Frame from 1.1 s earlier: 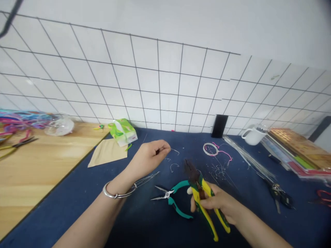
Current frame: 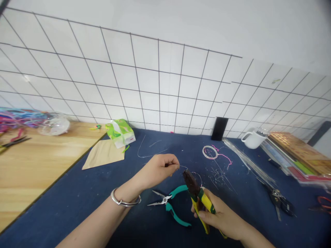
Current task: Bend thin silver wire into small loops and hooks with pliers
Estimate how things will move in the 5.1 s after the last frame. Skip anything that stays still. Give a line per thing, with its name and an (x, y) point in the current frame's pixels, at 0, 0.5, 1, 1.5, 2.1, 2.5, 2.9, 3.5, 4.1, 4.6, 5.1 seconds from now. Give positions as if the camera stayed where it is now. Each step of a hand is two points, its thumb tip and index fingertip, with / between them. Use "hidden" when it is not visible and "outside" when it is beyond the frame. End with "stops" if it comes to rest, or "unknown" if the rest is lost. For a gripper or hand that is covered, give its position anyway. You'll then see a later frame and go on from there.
yellow and green combination pliers: (199, 197) (200, 196) (200, 196) (202, 195) (202, 200) (202, 196) (202, 194) (203, 197) (203, 199) (207, 195) (208, 193)
thin silver wire piece: (180, 166) (181, 166) (181, 168) (182, 171) (181, 165) (182, 168) (182, 171) (186, 175) (184, 164) (186, 167) (188, 173)
left hand: (177, 166)/(178, 171) (176, 167)/(178, 171) (177, 168)/(178, 173) (178, 171)/(180, 175) (177, 165)/(178, 170) (178, 168)/(178, 174) (179, 170)/(181, 174) (180, 172)/(184, 177) (181, 163)/(181, 167) (183, 166)/(184, 170) (187, 170)/(187, 174)
right hand: (199, 213)/(195, 203) (200, 212)/(196, 202) (199, 212)/(197, 203) (203, 208)/(197, 190) (202, 214)/(196, 206) (201, 208)/(197, 203) (204, 206)/(199, 196) (209, 206)/(199, 183) (204, 212)/(198, 204) (210, 203)/(203, 181) (214, 199)/(206, 180)

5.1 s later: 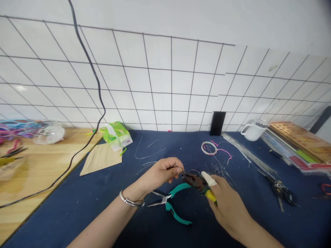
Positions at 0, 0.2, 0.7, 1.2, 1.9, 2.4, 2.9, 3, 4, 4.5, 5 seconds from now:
yellow and green combination pliers: (206, 191) (206, 191) (207, 191) (207, 188) (206, 187) (206, 187) (200, 187) (200, 184) (143, 195) (116, 202) (82, 210)
thin silver wire piece: (184, 172) (184, 173) (184, 173) (184, 173) (183, 174) (182, 175) (171, 164) (169, 165) (132, 152) (90, 170) (140, 157)
left hand: (182, 169)/(183, 173) (183, 170)/(183, 173) (183, 171)/(185, 175) (181, 172)/(185, 178) (180, 174)/(183, 179) (181, 173)/(183, 177) (172, 156)/(173, 156) (171, 156)/(172, 157) (129, 149)/(131, 152) (77, 169)/(89, 169) (136, 154)/(134, 159)
right hand: (213, 197)/(204, 177) (213, 196)/(204, 179) (213, 195)/(205, 178) (215, 191)/(209, 176) (210, 190)/(204, 177) (209, 190)/(203, 177) (204, 193)/(199, 184) (203, 193)/(198, 184) (154, 198)/(155, 189) unknown

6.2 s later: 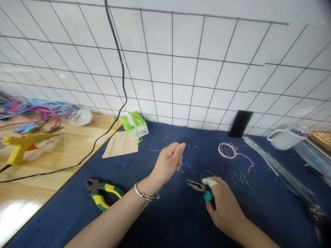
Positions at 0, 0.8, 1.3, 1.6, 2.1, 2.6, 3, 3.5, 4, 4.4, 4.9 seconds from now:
teal needle-nose pliers: (207, 192) (208, 191) (208, 194) (207, 195) (207, 198) (206, 199) (206, 200) (204, 205) (200, 209) (200, 208) (201, 205)
thin silver wire piece: (186, 146) (196, 158) (198, 159) (199, 160) (200, 162) (201, 163) (202, 165) (201, 165) (202, 169) (203, 173) (203, 177)
left hand: (184, 145)/(180, 160) (195, 157)/(190, 167) (196, 157)/(192, 167) (197, 158)/(192, 168) (197, 161)/(194, 169) (198, 162)/(194, 170) (198, 163)/(195, 172) (197, 164)/(195, 172) (199, 167)/(196, 175) (201, 170)/(197, 176) (203, 172)/(197, 179)
right hand: (211, 198)/(203, 183) (211, 192)/(208, 177) (210, 195)/(205, 182) (210, 197)/(204, 183) (210, 198)/(204, 183) (208, 205)/(201, 188) (209, 201)/(204, 183) (201, 210)/(198, 200) (195, 220)/(197, 215) (196, 221)/(194, 209) (198, 212)/(194, 194)

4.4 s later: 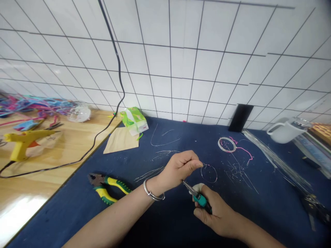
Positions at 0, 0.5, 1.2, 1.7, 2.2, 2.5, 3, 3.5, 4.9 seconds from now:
teal needle-nose pliers: (200, 198) (201, 196) (201, 197) (201, 195) (200, 198) (203, 191) (202, 192) (201, 198) (198, 199)
thin silver wire piece: (203, 165) (202, 169) (202, 169) (202, 172) (202, 174) (200, 169) (200, 169) (200, 175) (199, 172)
left hand: (200, 162)/(196, 169) (202, 165)/(197, 171) (202, 167)/(197, 173) (202, 169)/(198, 174) (202, 173)/(197, 176) (199, 159)/(198, 168) (199, 162)/(198, 170) (200, 170)/(199, 178) (199, 167)/(198, 176)
right hand: (196, 210)/(194, 200) (198, 203)/(194, 186) (198, 204)/(194, 190) (198, 201)/(195, 186) (197, 203)/(193, 189) (200, 196)/(197, 183) (199, 196)/(197, 182) (197, 205)/(195, 195) (194, 209)/(195, 203)

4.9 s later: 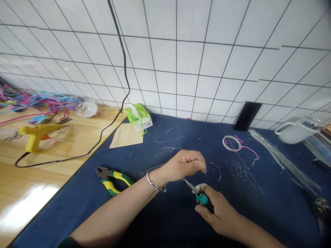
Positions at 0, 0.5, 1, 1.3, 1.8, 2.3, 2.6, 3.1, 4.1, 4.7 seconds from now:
teal needle-nose pliers: (202, 197) (200, 202) (206, 194) (208, 187) (208, 186) (208, 186) (207, 185) (207, 186) stops
thin silver wire piece: (205, 170) (204, 179) (209, 161) (209, 155) (209, 158) (207, 154) (205, 150) (208, 154) (207, 155) (207, 156)
left hand: (205, 164)/(203, 173) (207, 177)/(202, 183) (205, 154)/(209, 165) (206, 153)/(209, 161) (205, 154)/(206, 162) (204, 153)/(201, 159) (203, 151)/(200, 157) (205, 154)/(200, 159) stops
right hand: (198, 206)/(199, 200) (196, 213)/(197, 210) (200, 201)/(201, 192) (204, 192)/(203, 182) (203, 193)/(202, 180) (203, 192)/(202, 181) (203, 192)/(202, 181) (203, 192)/(202, 181) (202, 195)/(202, 188) (202, 194)/(201, 184)

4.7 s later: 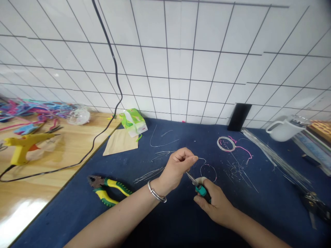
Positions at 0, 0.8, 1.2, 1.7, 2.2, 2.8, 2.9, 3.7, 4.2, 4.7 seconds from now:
teal needle-nose pliers: (201, 189) (201, 191) (199, 196) (198, 200) (199, 198) (199, 205) (199, 207) (197, 196) (197, 202) (197, 202)
thin silver wire piece: (199, 158) (199, 159) (201, 162) (201, 166) (201, 167) (202, 177) (202, 179) (192, 152) (201, 163) (201, 165)
left hand: (197, 158)/(191, 163) (196, 158)/(190, 163) (197, 160)/(192, 164) (198, 166)/(193, 168) (197, 165)/(193, 168) (198, 174)/(196, 175) (199, 176)/(196, 177) (190, 151)/(185, 156) (199, 160)/(194, 165) (199, 162)/(197, 168)
right hand: (196, 196)/(196, 186) (196, 198)/(196, 188) (195, 205)/(197, 201) (198, 213)/(190, 206) (195, 210)/(192, 203) (200, 220)/(188, 215) (202, 223)/(188, 219) (193, 212)/(190, 201) (212, 178)/(208, 178) (206, 173)/(207, 173)

